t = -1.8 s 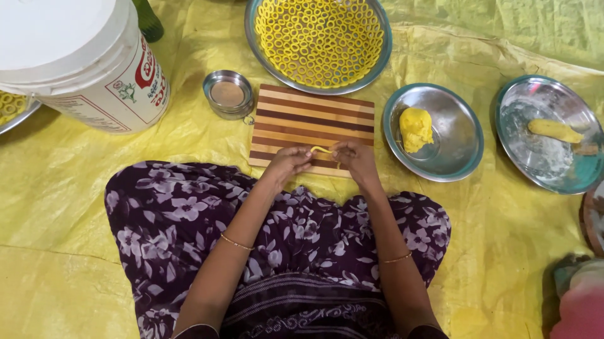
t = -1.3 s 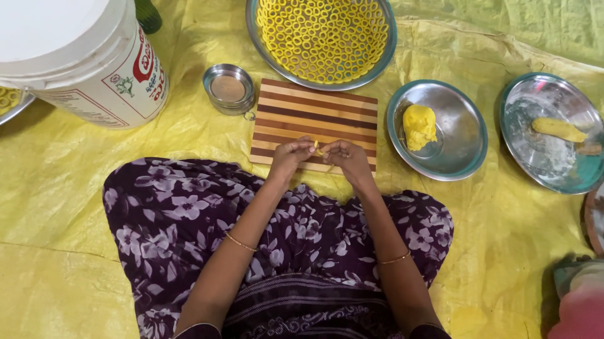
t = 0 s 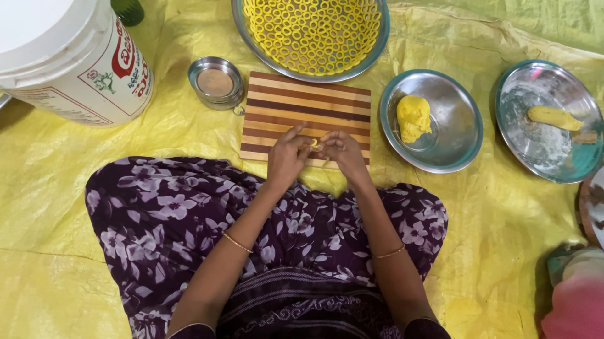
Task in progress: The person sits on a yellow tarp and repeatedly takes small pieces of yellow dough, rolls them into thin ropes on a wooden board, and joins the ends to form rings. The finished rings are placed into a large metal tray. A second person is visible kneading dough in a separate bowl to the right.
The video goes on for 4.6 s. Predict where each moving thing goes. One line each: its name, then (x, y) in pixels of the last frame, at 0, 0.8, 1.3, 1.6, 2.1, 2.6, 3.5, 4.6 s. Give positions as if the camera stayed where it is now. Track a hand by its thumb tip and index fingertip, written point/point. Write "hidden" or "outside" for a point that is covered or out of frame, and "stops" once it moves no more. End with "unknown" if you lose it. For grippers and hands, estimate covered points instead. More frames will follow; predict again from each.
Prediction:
yellow dough rope shaped into a ring: (314, 143) (312, 145) (311, 141) (308, 101) (305, 69) (296, 78) hidden hidden
yellow dough rope shaped into a ring: hidden (349, 125) (349, 125) (349, 125) (349, 125) (349, 125) (356, 121) (321, 145)
left hand: (308, 149)/(310, 143) (308, 148)/(310, 140) (309, 146)/(310, 138) (308, 108)/(306, 104) (303, 72)/(303, 70) (297, 83)/(300, 80) (345, 122)/(348, 115) (305, 138)/(312, 138)
right hand: (323, 148)/(323, 140) (324, 147)/(317, 136) (336, 140)/(330, 133) (338, 139)/(333, 130) (336, 133)/(332, 132) (334, 132)/(330, 130) (432, 114)/(432, 109) (337, 155)/(329, 146)

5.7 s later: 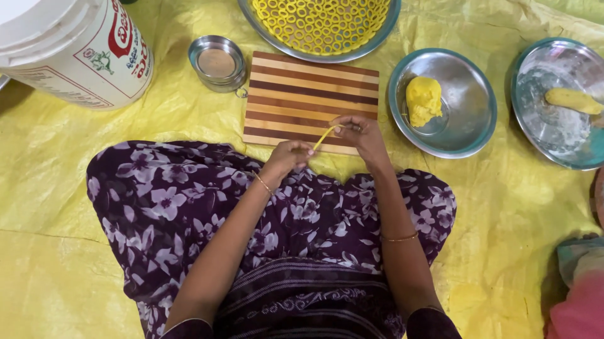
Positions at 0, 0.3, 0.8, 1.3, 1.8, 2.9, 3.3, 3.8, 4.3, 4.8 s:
yellow dough rope shaped into a ring: (325, 136) (318, 139) (314, 138) stops
left hand: (311, 153)/(313, 150) (310, 143)/(314, 143) (310, 144)/(311, 139) (313, 143)/(314, 136) (313, 147)/(314, 137) (310, 142)/(313, 138) stops
right hand: (335, 131)/(332, 124) (326, 142)/(324, 134) (322, 143)/(323, 134) (319, 143)/(322, 135) (320, 142)/(323, 134) (344, 132)/(333, 120) (322, 138)/(314, 132) (321, 138)/(317, 130) stops

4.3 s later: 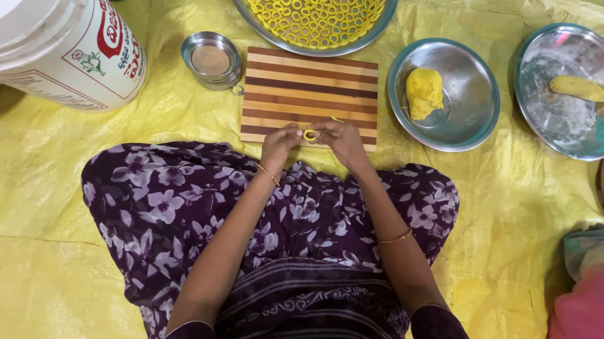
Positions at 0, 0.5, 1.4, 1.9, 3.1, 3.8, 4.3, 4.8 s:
left hand: (301, 135)/(303, 133) (303, 137)/(304, 135) (285, 37)/(287, 38) (285, 46)/(287, 48) (280, 47)/(282, 49) (333, 104)/(345, 105) (267, 127)/(273, 117) (235, 121)/(236, 111)
right hand: (317, 137)/(312, 127) (316, 135)/(311, 123) (328, 121)/(328, 113) (328, 116)/(327, 108) (350, 106)/(348, 98) (452, 123)/(458, 114) (434, 113)/(444, 106) (440, 110)/(443, 108)

